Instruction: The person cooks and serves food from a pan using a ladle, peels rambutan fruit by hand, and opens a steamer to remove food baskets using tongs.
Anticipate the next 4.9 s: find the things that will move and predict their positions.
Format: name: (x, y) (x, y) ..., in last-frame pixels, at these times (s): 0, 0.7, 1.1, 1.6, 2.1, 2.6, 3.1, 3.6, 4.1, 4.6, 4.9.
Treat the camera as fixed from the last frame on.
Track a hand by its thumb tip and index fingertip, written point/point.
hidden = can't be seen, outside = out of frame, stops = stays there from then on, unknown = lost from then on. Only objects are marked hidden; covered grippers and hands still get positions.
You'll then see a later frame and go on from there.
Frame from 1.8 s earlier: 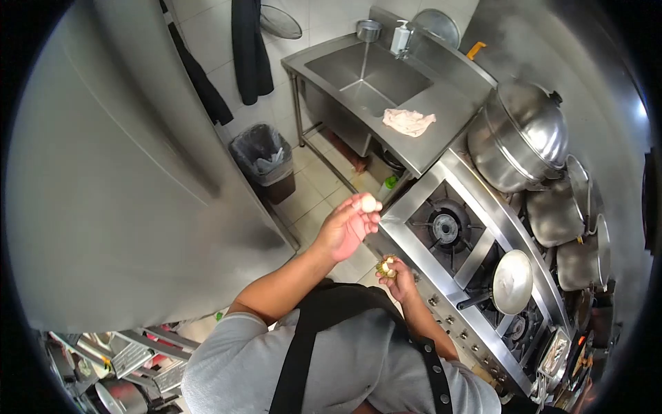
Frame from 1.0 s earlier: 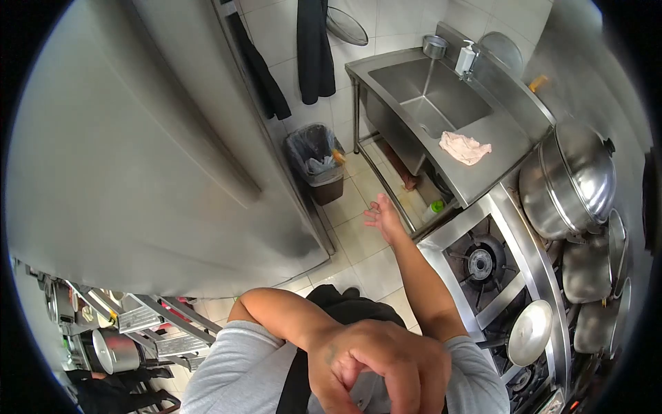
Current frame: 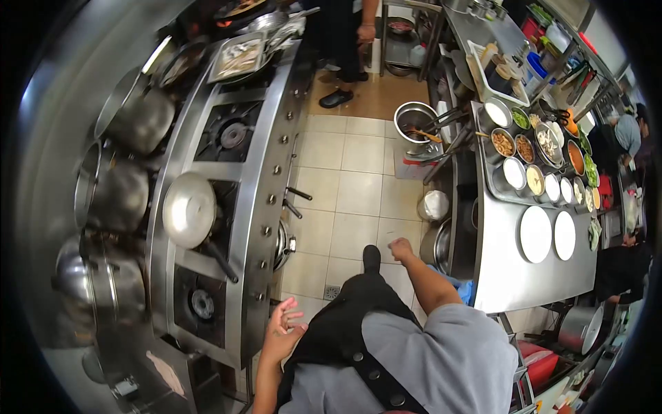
domed steel steamer lid: (72, 277) (72, 277) (72, 277) (72, 277) (72, 277) (80, 277) (61, 297) (116, 378) (154, 379) (150, 372) (148, 373)
long metal tongs with black grips: hidden (457, 141) (457, 141) (397, 197) (326, 128) (209, 223) (199, 219) (88, 186) (62, 264) (67, 273) (70, 278)
left hand: (308, 326)/(292, 300) (310, 315)/(302, 315) (312, 305)/(306, 305) (289, 303)/(286, 295) (75, 290)/(73, 287) (51, 277)/(52, 282) unknown
right hand: (390, 245)/(391, 246) (452, 151)/(452, 152) (461, 147)/(464, 149) (401, 186)/(400, 189) (318, 175)/(327, 166) (218, 256)/(214, 250) (204, 251)/(201, 237) (93, 224)/(100, 210) (58, 276)/(47, 264) (65, 283)/(57, 279) (69, 287)/(62, 287)

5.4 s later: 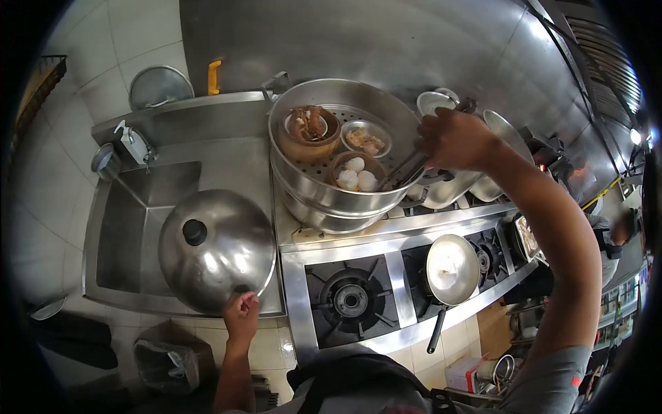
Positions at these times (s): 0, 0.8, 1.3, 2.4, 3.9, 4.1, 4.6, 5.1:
long metal tongs with black grips: (419, 155) (413, 164) (431, 152) (556, 412) (567, 401) (584, 356) (482, 204) (372, 127)
bamboo basket of white dumplings: (356, 175) (354, 174) (361, 153) (552, 382) hidden hidden hidden hidden
left hand: (255, 299)/(252, 295) (276, 306)/(274, 302) (286, 307)/(285, 304) (451, 383)/(449, 380) outside/(432, 413) (404, 410)/(398, 400) (319, 360)/(313, 349) (297, 346)/(292, 338)
right hand: (432, 167)/(429, 145) (426, 172)/(425, 149) (446, 161)/(452, 139) unknown

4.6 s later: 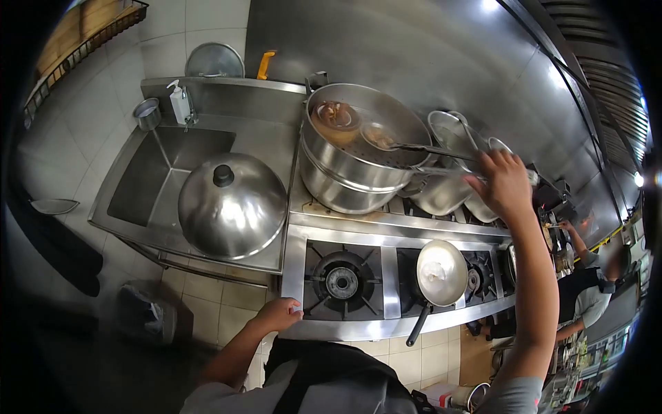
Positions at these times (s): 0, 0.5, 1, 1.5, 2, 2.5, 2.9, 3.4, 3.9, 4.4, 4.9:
long metal tongs with black grips: (455, 161) (384, 115) (375, 120) (385, 138) (389, 121) (407, 111) (400, 119) (391, 123) (392, 132) (398, 128) (400, 142)
bamboo basket of reddish-brown meat: (335, 120) (335, 120) (336, 125) (342, 138) (343, 127) (343, 124) (343, 124) (341, 124) (346, 132) (354, 131) (362, 140)
left hand: (302, 316)/(299, 307) (284, 299)/(281, 293) (285, 292)/(281, 287) (289, 294)/(286, 289) (289, 291)/(286, 286) (290, 286)/(286, 282) (289, 289)/(285, 285) (288, 290)/(285, 285) (289, 292)/(286, 287) stops
right hand: (470, 182)/(483, 155) (393, 123)/(399, 106) (383, 126)/(394, 115) (394, 142)/(403, 130) (398, 126)/(407, 117) (416, 115)/(423, 101) (409, 125)/(411, 111) (401, 131)/(405, 115) (398, 139)/(406, 125) (404, 134)/(414, 123) (406, 147)/(415, 137)

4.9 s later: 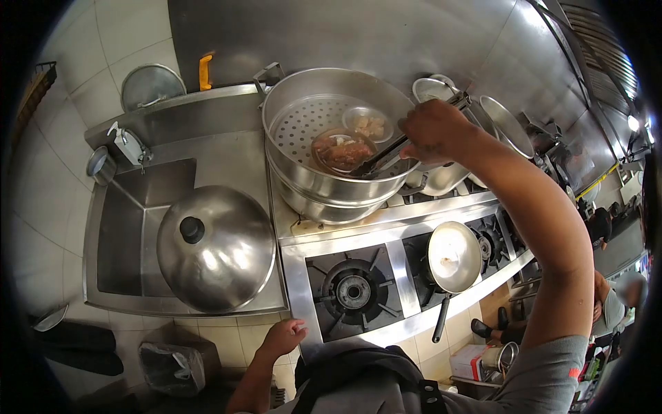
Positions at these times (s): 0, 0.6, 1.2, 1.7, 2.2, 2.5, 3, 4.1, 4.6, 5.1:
long metal tongs with black grips: (397, 149) (408, 137) (583, 251) (553, 413) hidden outside hidden (498, 329) (479, 317) (495, 327)
bamboo basket of reddish-brown meat: (344, 153) (347, 137) (561, 233) (558, 395) outside outside outside hidden hidden hidden
left hand: (308, 332)/(303, 324) (313, 330)/(308, 321) (400, 349)/(399, 341) (447, 391)/(445, 385) (455, 413)/(453, 408) outside/(453, 411) outside/(447, 412) (381, 374)/(375, 364) (374, 356)/(369, 346) (408, 366)/(401, 356)
right hand: (407, 156)/(415, 137) (424, 143)/(437, 127) (597, 263)/(607, 255) unknown

